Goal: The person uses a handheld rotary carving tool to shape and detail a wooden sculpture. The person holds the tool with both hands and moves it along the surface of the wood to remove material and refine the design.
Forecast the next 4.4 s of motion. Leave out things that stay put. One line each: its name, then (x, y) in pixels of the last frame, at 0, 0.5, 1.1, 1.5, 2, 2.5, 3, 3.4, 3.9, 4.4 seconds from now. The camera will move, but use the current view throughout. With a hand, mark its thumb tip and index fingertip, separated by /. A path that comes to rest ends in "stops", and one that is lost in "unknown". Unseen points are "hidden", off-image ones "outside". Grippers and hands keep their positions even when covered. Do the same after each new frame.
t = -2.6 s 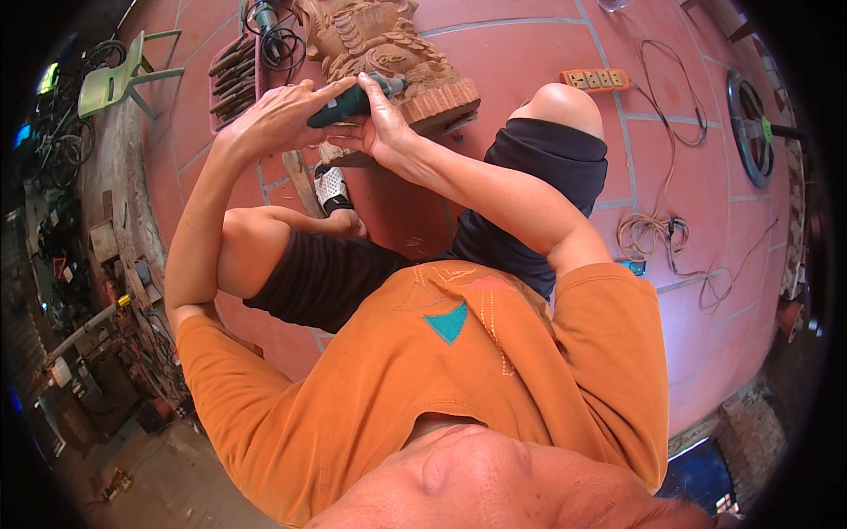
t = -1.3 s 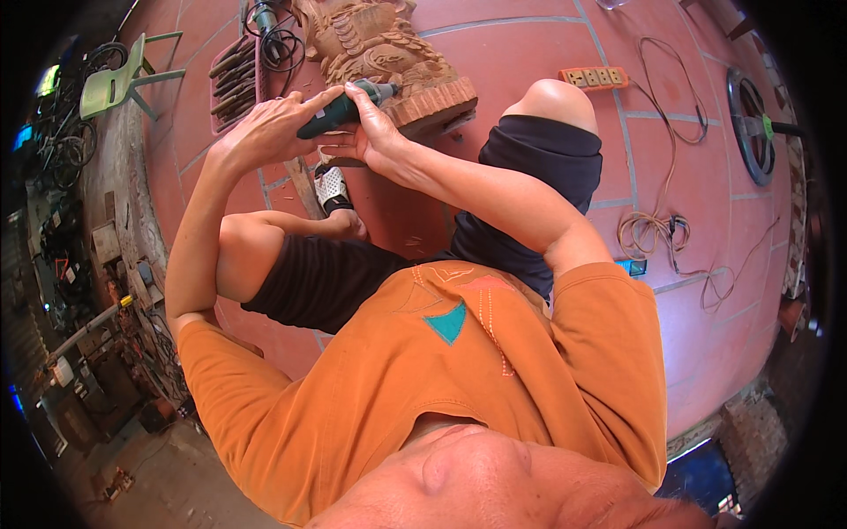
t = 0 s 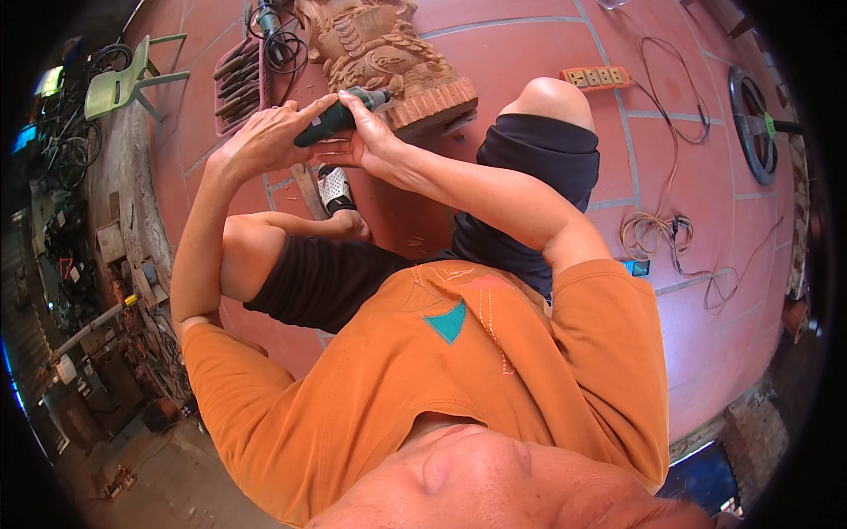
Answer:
green rotary carving tool: (336, 119) (337, 112) (344, 104) (347, 101) (338, 107) (336, 110) (341, 100) (345, 96) (338, 103) (340, 96)
left hand: (304, 152)/(334, 94) (307, 144)/(333, 86) (314, 136)/(341, 79) (314, 130)/(343, 79) (312, 140)/(336, 83) (302, 141)/(333, 85) (307, 130)/(339, 76) (313, 124)/(345, 72) (309, 135)/(335, 79) (309, 127)/(339, 73)
right hand: (345, 89)/(321, 117) (347, 83)/(325, 105) (354, 77)/(331, 97) (358, 74)/(334, 96) (348, 79)/(326, 105) (345, 81)/(322, 106) (354, 71)/(328, 94) (358, 70)/(331, 92) (350, 75)/(325, 98) (353, 68)/(327, 89)

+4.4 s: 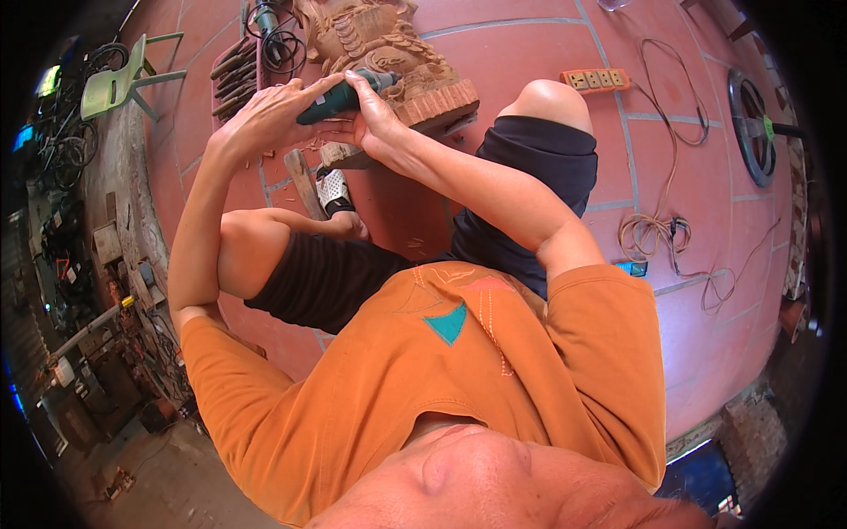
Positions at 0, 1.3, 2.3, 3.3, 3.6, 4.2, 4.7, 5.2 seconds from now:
green rotary carving tool: (340, 98) (348, 93) (341, 100) (350, 74) (353, 73) (345, 84) (333, 93) (319, 117)
left hand: (308, 129)/(339, 74) (327, 125)/(348, 71) (306, 131)/(337, 78) (313, 100)/(344, 53) (317, 100)/(349, 51) (313, 111)/(346, 58) (297, 124)/(326, 71) (287, 149)/(309, 95)
right hand: (353, 69)/(326, 91) (360, 67)/(333, 88) (350, 73)/(325, 97) (364, 53)/(335, 75) (370, 53)/(340, 76) (363, 61)/(331, 84) (346, 70)/(318, 93) (328, 90)/(306, 119)

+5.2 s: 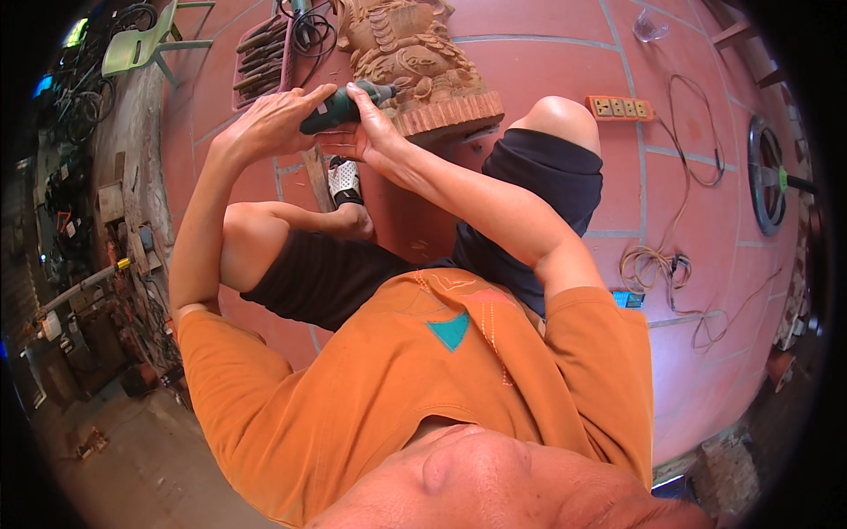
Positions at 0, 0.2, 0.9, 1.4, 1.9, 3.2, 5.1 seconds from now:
green rotary carving tool: (341, 108) (334, 116) (316, 138) (319, 134) (326, 121) (339, 119) (348, 132)
left hand: (305, 136)/(334, 85) (301, 146)/(327, 92) (288, 179)/(301, 119) (293, 170)/(305, 115) (304, 157)/(315, 100) (312, 149)/(333, 94) (324, 164)/(338, 110)
right hand: (354, 82)/(327, 107) (346, 90)/(322, 116) (324, 111)/(310, 134) (328, 111)/(315, 127) (335, 99)/(319, 114) (349, 95)/(329, 109) (357, 110)/(338, 126)

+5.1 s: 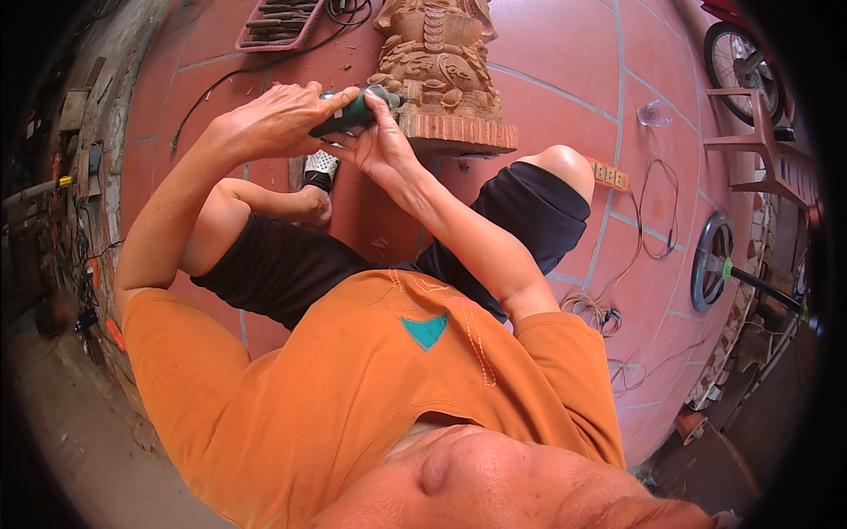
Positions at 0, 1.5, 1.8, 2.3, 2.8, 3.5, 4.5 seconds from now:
green rotary carving tool: (353, 112) (351, 99) (355, 92) (359, 93) (358, 98) (357, 108) (356, 115)
left hand: (318, 138)/(358, 86) (312, 129)/(354, 74) (314, 122)/(358, 68) (325, 121)/(365, 67) (316, 124)/(363, 71) (327, 135)/(360, 83) (326, 148)/(356, 93)
right hand: (371, 93)/(341, 101) (366, 79)/(341, 86) (372, 74)/(345, 80) (376, 71)/(348, 79) (376, 75)/(346, 85) (374, 85)/(343, 95) (373, 93)/(344, 104)

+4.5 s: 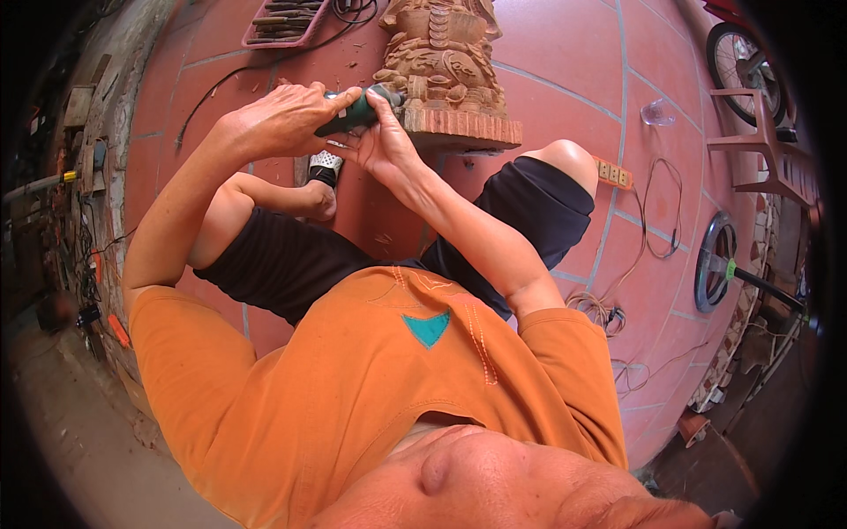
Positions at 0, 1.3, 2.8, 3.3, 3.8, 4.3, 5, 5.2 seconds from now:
green rotary carving tool: (356, 111) (354, 105) (354, 108) (351, 110) (354, 107) (349, 109) (362, 94) (361, 95)
left hand: (326, 143)/(357, 89) (322, 134)/(357, 81) (322, 137)/(360, 84) (318, 139)/(357, 86) (321, 136)/(358, 83) (325, 142)/(349, 87) (323, 120)/(359, 72) (324, 121)/(361, 74)
right hand: (373, 90)/(344, 100) (372, 86)/(343, 94) (372, 88)/(344, 98) (369, 91)/(342, 101) (372, 87)/(343, 96) (369, 88)/(339, 101) (375, 74)/(351, 82) (376, 75)/(352, 84)

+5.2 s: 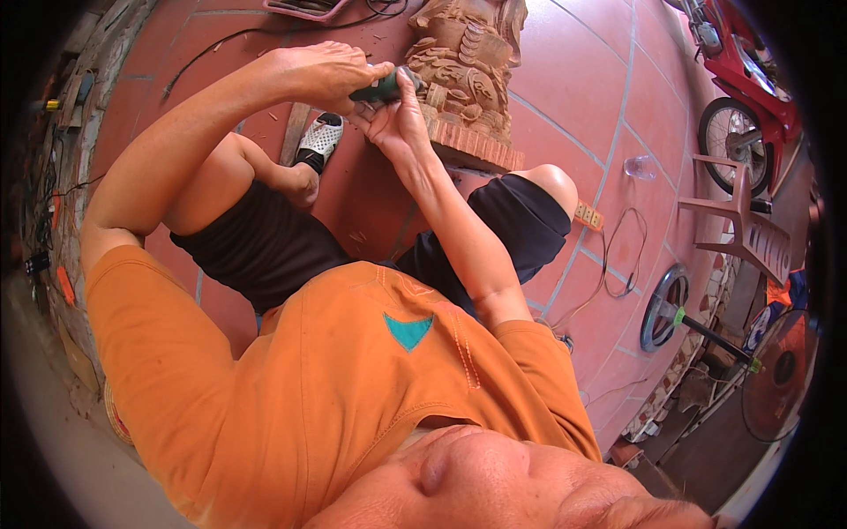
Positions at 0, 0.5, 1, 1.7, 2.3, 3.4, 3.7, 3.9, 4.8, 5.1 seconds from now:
left hand: (342, 103)/(392, 66) (331, 106)/(385, 73) (330, 104)/(387, 71) (330, 107)/(382, 73) (331, 111)/(378, 77) (338, 112)/(385, 74) stops
right hand: (403, 72)/(374, 74) (398, 76)/(364, 81) (401, 76)/(367, 80) (396, 77)/(362, 81) (393, 79)/(358, 85) (398, 76)/(363, 80) stops

